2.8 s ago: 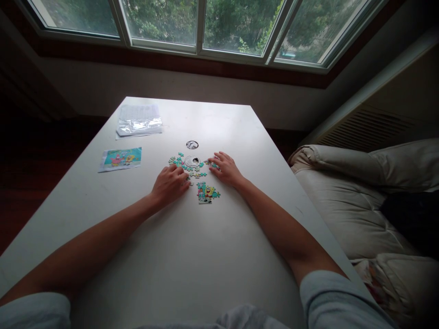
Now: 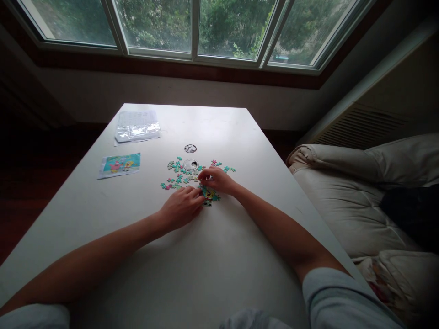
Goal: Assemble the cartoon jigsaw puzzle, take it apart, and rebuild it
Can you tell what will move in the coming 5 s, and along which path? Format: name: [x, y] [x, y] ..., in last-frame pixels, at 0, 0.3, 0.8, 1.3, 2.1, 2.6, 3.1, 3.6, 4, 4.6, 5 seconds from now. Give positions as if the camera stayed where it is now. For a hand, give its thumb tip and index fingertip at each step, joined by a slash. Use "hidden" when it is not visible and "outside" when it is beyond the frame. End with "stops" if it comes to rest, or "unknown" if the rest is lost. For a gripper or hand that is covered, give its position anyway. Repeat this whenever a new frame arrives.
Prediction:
partly assembled cartoon jigsaw section: [209, 196] [209, 198] [209, 200] [209, 204] [212, 202] [216, 201] [211, 194] stops
pale green jigsaw piece: hidden hidden hidden [190, 181] [199, 179] [197, 179] [205, 172] [204, 179] stops
left hand: [201, 206]/[203, 202] [201, 207]/[202, 206] [202, 210]/[203, 207] [202, 227]/[203, 207] [204, 221]/[207, 208] [209, 220]/[214, 207] [203, 210]/[209, 198] [201, 207]/[206, 200] stops
right hand: [202, 181]/[199, 181] [202, 183]/[199, 183] [202, 184]/[201, 185] [194, 183]/[188, 182] [200, 184]/[199, 180] [200, 184]/[197, 184] [206, 173]/[205, 172] [204, 179]/[205, 178] stops

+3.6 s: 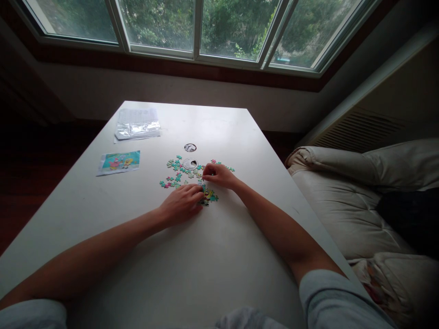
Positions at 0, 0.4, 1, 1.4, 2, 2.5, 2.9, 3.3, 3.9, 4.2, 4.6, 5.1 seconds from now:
pale green jigsaw piece: [204, 178] [202, 181] [203, 181] [203, 182] [202, 184] [203, 188] stops
left hand: [200, 206]/[205, 198] [200, 205]/[204, 198] [200, 205]/[205, 198] [200, 205]/[205, 198] [201, 206]/[206, 200] [199, 199]/[196, 197] [194, 192]/[190, 193] [187, 181]/[186, 183] [186, 181]/[186, 165] [185, 177]/[184, 163] stops
right hand: [203, 178]/[205, 177] [202, 180]/[203, 180] [202, 180]/[204, 180] [202, 180]/[204, 180] [209, 169]/[209, 170] [230, 159]/[229, 159] [226, 164]/[225, 165] [217, 167]/[214, 165] [213, 167]/[213, 166] [213, 167]/[212, 166] [212, 169]/[211, 168] [208, 168]/[210, 168]

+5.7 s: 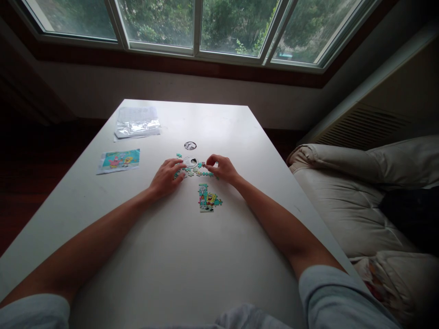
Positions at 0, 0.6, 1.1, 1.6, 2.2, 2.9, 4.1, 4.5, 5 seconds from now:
pink patterned jigsaw piece: [204, 164] [195, 174] [190, 173] [187, 174] [189, 177] [194, 188] [197, 191] stops
left hand: [184, 173]/[188, 168] [191, 174]/[192, 175] [189, 174]/[193, 170] [186, 175]/[190, 173] [189, 178]/[191, 175] [193, 187]/[194, 188] [196, 191]/[198, 194] stops
right hand: [207, 167]/[207, 167] [196, 177]/[199, 172] [200, 177]/[203, 176] [203, 189]/[206, 186] [200, 185]/[205, 184] [200, 185]/[207, 186] [220, 160]/[217, 160] [216, 161]/[214, 158] [223, 163]/[221, 163]

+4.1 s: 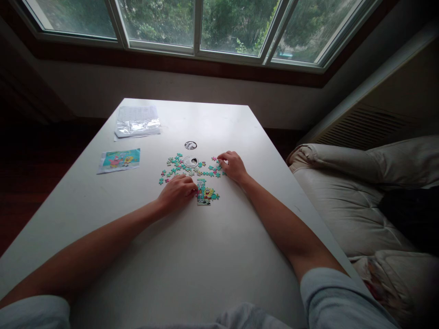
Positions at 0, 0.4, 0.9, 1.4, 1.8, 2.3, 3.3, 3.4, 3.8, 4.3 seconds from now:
pink jigsaw piece: [167, 180] [167, 180] [167, 180] [167, 180] [169, 181] [179, 183] [185, 181] [186, 182] [189, 178] [194, 185]
left hand: [196, 191]/[198, 193] [199, 195]/[202, 194] [196, 194]/[200, 193] [170, 173]/[174, 177] [167, 181]/[166, 182] [178, 183]/[177, 184] [184, 182]/[186, 182] [184, 184]/[185, 184] [188, 182]/[192, 181] [193, 183]/[194, 181]
right hand: [220, 160]/[217, 160] [217, 161]/[214, 157] [223, 162]/[221, 163] [223, 164]/[220, 166] [217, 165]/[215, 167] [212, 170]/[208, 173] [203, 177]/[201, 179] [201, 182]/[201, 181] [203, 182]/[201, 176] [202, 179]/[201, 179]

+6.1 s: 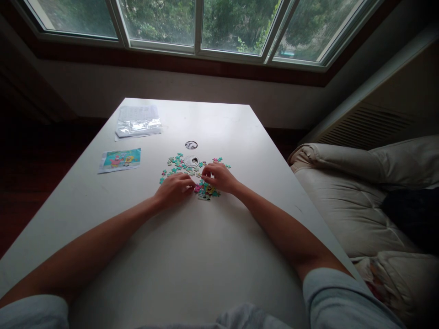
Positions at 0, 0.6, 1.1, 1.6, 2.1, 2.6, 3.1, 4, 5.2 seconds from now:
pink jigsaw piece: [197, 188] hidden hidden [200, 189] [199, 189] [196, 194] [197, 196] [199, 197] [201, 198]
pink and teal jigsaw piece: [164, 172] [164, 172] [164, 172] [164, 172] [166, 171] [175, 169] [193, 183] [196, 186] hidden
left hand: [193, 187]/[195, 190] [194, 196]/[200, 197] [195, 200]/[204, 196] [165, 172]/[163, 173] [167, 173]/[164, 176] [174, 174]/[177, 171] [192, 184]/[193, 182] [194, 187]/[197, 187] [197, 198]/[199, 197]
right hand: [202, 177]/[204, 178] [204, 180]/[204, 179] [203, 180]/[204, 179] [204, 180]/[204, 179] [204, 181]/[203, 180] [201, 184]/[201, 185] [203, 185]/[199, 184] [205, 184]/[203, 184] [219, 163]/[216, 162]

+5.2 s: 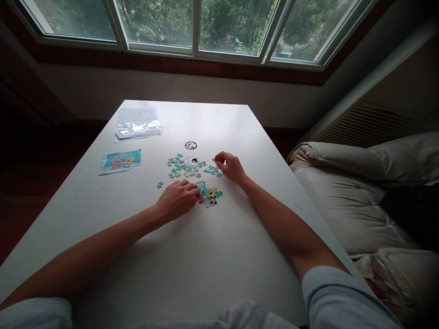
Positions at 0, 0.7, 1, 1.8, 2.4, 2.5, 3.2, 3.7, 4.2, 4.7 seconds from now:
left hand: [197, 198]/[200, 197] [194, 202]/[202, 194] [195, 202]/[203, 192] [186, 179]/[188, 170] [185, 179]/[180, 157] [187, 178]/[182, 156] [185, 162]/[187, 160] [180, 173]/[185, 176] [182, 179]/[183, 179] [186, 181]/[190, 182]
right hand: [218, 163]/[216, 162] [225, 157]/[223, 156] [223, 160]/[221, 158] [214, 162]/[215, 155] [205, 175]/[206, 157] [205, 174]/[205, 158] [208, 170]/[204, 160] stops

